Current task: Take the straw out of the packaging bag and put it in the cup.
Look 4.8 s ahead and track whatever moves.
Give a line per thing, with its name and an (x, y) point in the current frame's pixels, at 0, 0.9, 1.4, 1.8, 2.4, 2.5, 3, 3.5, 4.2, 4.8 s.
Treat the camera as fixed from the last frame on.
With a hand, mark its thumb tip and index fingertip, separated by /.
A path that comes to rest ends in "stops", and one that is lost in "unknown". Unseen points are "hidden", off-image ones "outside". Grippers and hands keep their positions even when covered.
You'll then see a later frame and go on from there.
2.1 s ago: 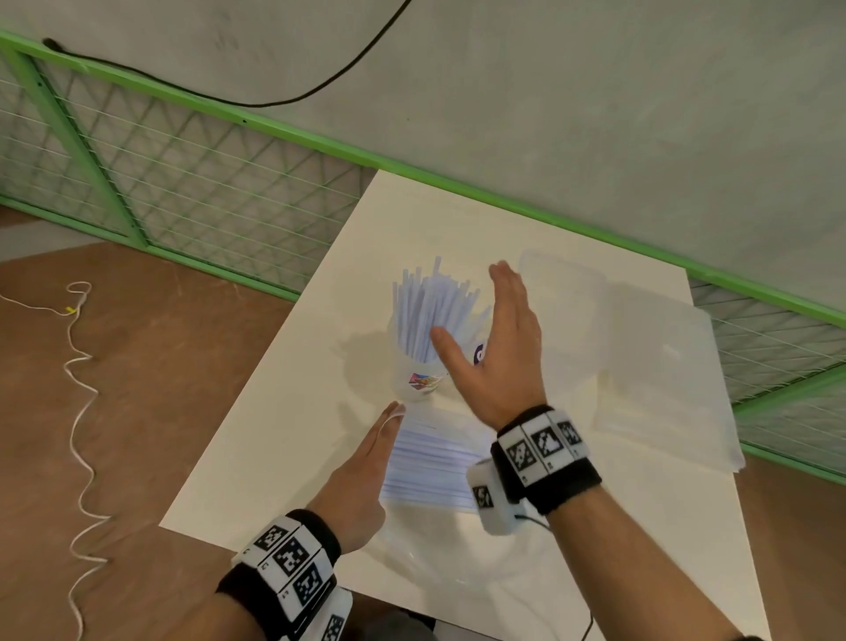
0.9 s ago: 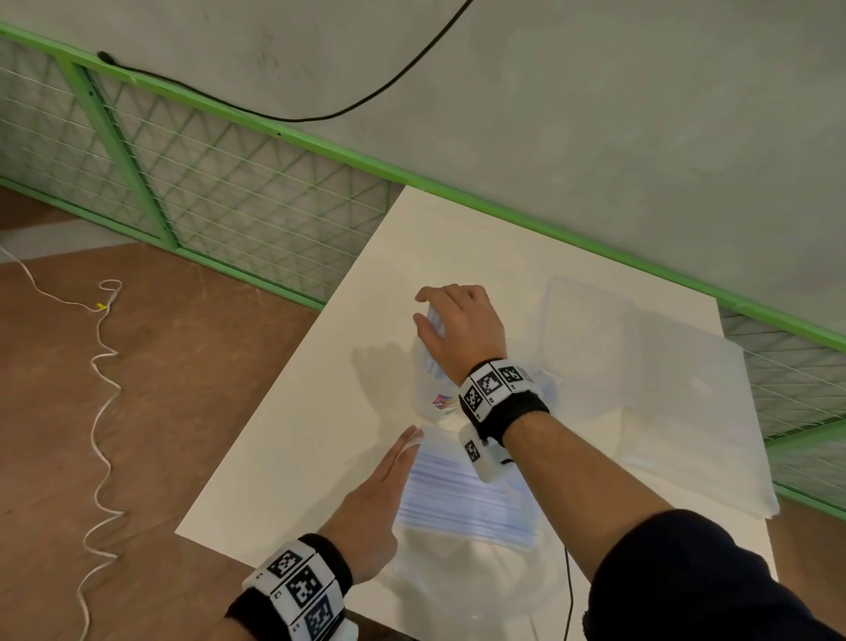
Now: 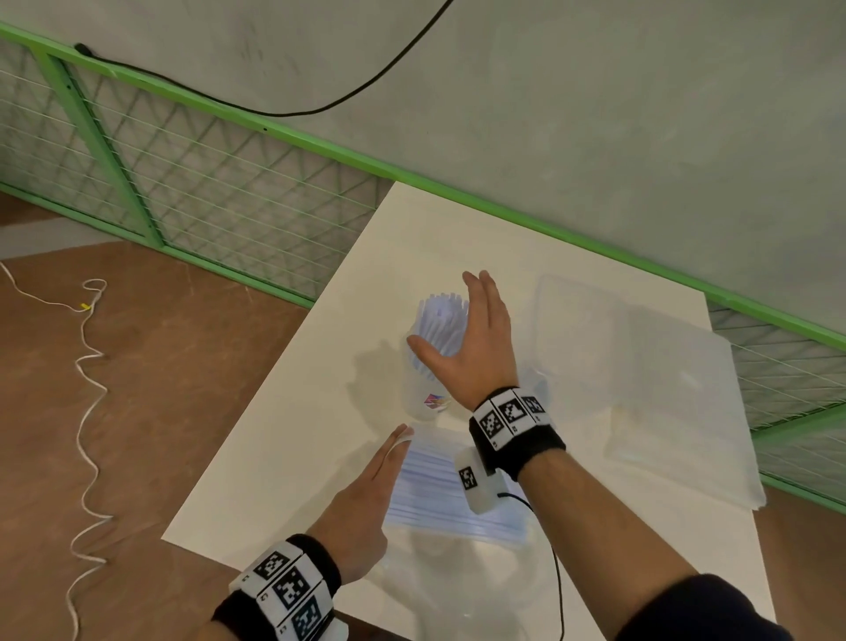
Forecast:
bunch of wrapped straws: (439, 329) (439, 349) (444, 351) (460, 343) stops
left hand: (365, 516)/(409, 425) (367, 512)/(409, 423) (373, 509)/(413, 419) (389, 509)/(427, 423) (380, 510)/(425, 422) (379, 509)/(423, 422) (375, 508)/(418, 422) (375, 508)/(416, 421) stops
right hand: (413, 335)/(468, 276) (435, 308)/(433, 303) (461, 288)/(450, 278) (445, 554)/(425, 525) (435, 547)/(428, 524) (435, 547)/(428, 524) (432, 555)/(426, 532) (431, 541)/(426, 524) (430, 524)/(424, 497) (426, 520)/(419, 492)

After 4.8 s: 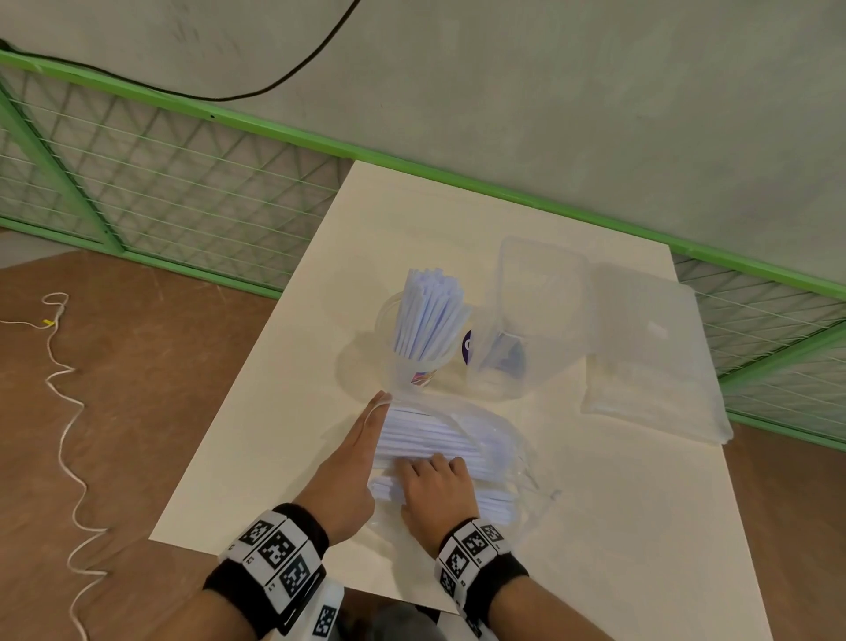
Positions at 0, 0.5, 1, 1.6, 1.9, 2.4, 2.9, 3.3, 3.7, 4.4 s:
bunch of wrapped straws: (440, 498) (438, 496) (467, 464) (489, 446) (507, 266) hidden hidden hidden hidden hidden
right hand: (414, 490)/(405, 464) (411, 490)/(407, 472) (432, 454)/(440, 470) (460, 434)/(471, 444) (474, 252)/(488, 256) (444, 251)/(482, 217) (438, 325)/(426, 295) (429, 535)/(414, 492) (436, 544)/(425, 520) (423, 492)/(417, 480)

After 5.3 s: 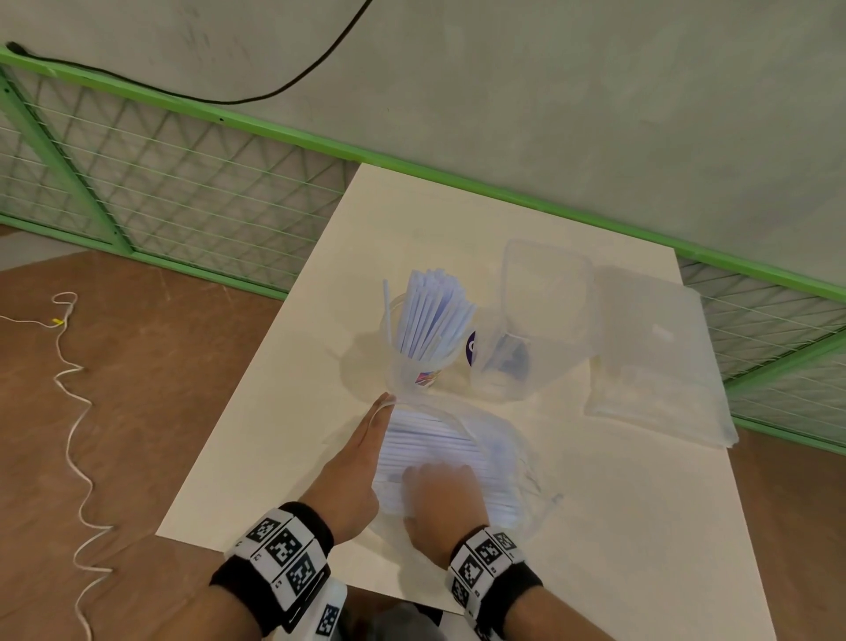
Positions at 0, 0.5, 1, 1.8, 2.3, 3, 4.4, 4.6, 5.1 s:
bunch of wrapped straws: hidden (446, 501) (451, 476) (529, 318) (455, 280) hidden hidden hidden hidden
right hand: (414, 519)/(415, 493) (415, 503)/(417, 483) (424, 478)/(434, 460) (498, 309)/(505, 308) (424, 264)/(434, 264) (423, 298)/(444, 248) (393, 297)/(386, 276) (394, 304)/(393, 281) (421, 480)/(403, 469)

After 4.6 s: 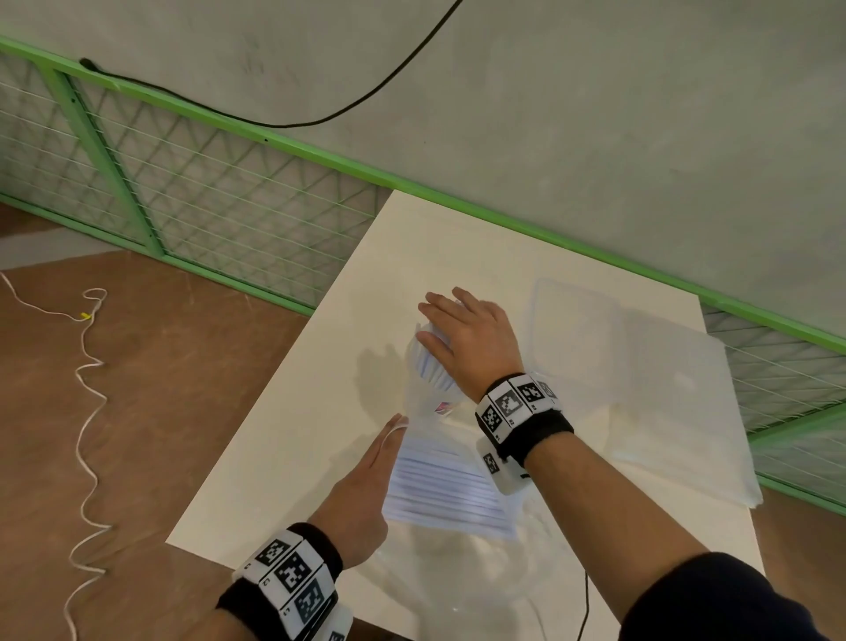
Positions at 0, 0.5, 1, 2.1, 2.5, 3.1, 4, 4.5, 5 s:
bunch of wrapped straws: hidden hidden hidden (450, 532) (464, 509) (498, 504) hidden hidden hidden
right hand: (423, 332)/(423, 309) (435, 512)/(417, 498) (430, 550)/(421, 520) (418, 525)/(419, 505) (430, 497)/(446, 514) (477, 481)/(486, 506) (447, 313)/(489, 256) (444, 353)/(470, 299) (409, 354)/(458, 285)

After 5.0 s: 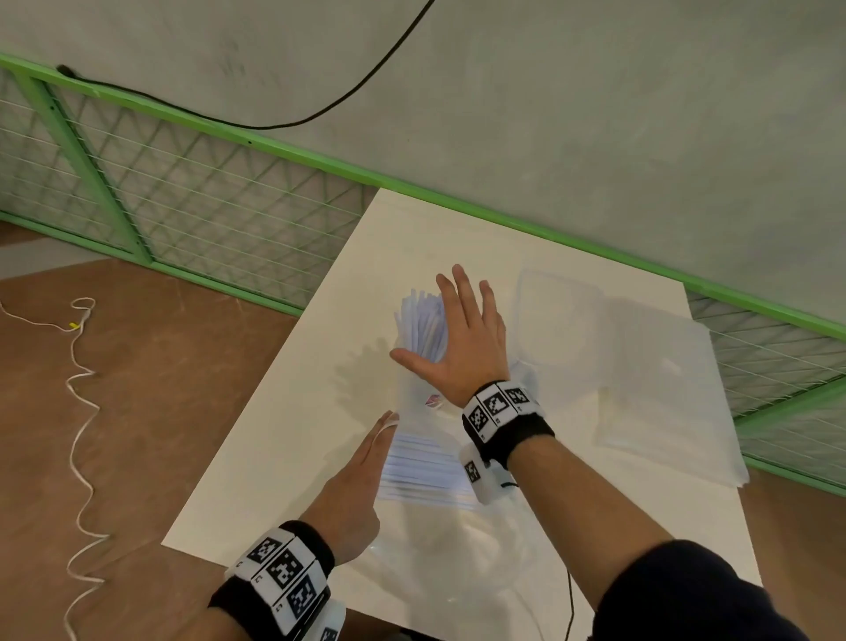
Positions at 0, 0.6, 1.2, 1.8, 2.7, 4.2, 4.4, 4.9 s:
left hand: (360, 498)/(396, 412) (352, 495)/(390, 408) (354, 491)/(388, 408) (357, 491)/(389, 405) (379, 498)/(415, 411) (367, 497)/(402, 409) (366, 497)/(401, 408) (360, 492)/(397, 404)
right hand: (395, 347)/(442, 278) (404, 313)/(404, 278) (422, 296)/(419, 279) (419, 308)/(416, 278) (435, 537)/(428, 509) (419, 500)/(419, 473) (423, 500)/(423, 479) (421, 491)/(430, 476)

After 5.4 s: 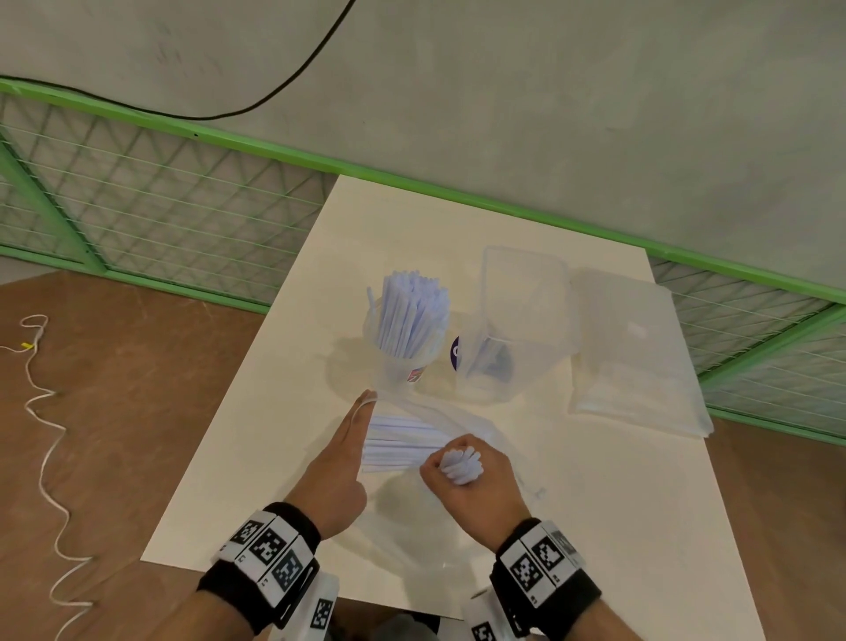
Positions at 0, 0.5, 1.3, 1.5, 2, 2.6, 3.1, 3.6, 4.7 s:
bunch of wrapped straws: (461, 468) (475, 270) hidden hidden hidden hidden hidden hidden hidden
bunch of wrapped straws: hidden hidden hidden hidden hidden hidden hidden (428, 470) (444, 443)
right hand: (429, 469)/(447, 477) (447, 255)/(458, 263) (383, 331)/(396, 277) (375, 317)/(389, 256) (378, 306)/(371, 275) (381, 359)/(353, 348) (417, 511)/(406, 478) (416, 495)/(408, 469) (411, 436)/(417, 449)

